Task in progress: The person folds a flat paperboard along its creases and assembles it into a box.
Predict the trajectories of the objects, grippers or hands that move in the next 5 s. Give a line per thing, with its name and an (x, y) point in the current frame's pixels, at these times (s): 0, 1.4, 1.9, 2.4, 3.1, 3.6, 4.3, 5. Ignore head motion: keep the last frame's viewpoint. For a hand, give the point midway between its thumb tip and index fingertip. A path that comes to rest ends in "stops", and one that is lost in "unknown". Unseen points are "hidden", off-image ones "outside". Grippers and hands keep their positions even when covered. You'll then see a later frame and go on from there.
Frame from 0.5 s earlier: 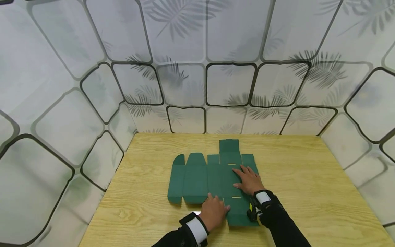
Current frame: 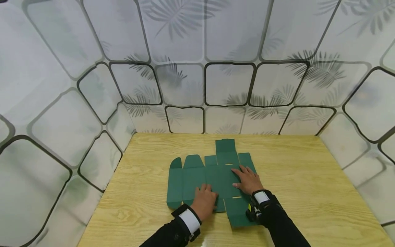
left hand: (216, 202) (205, 190) (204, 191) (209, 194) (213, 197) (217, 200) (222, 204) (227, 207)

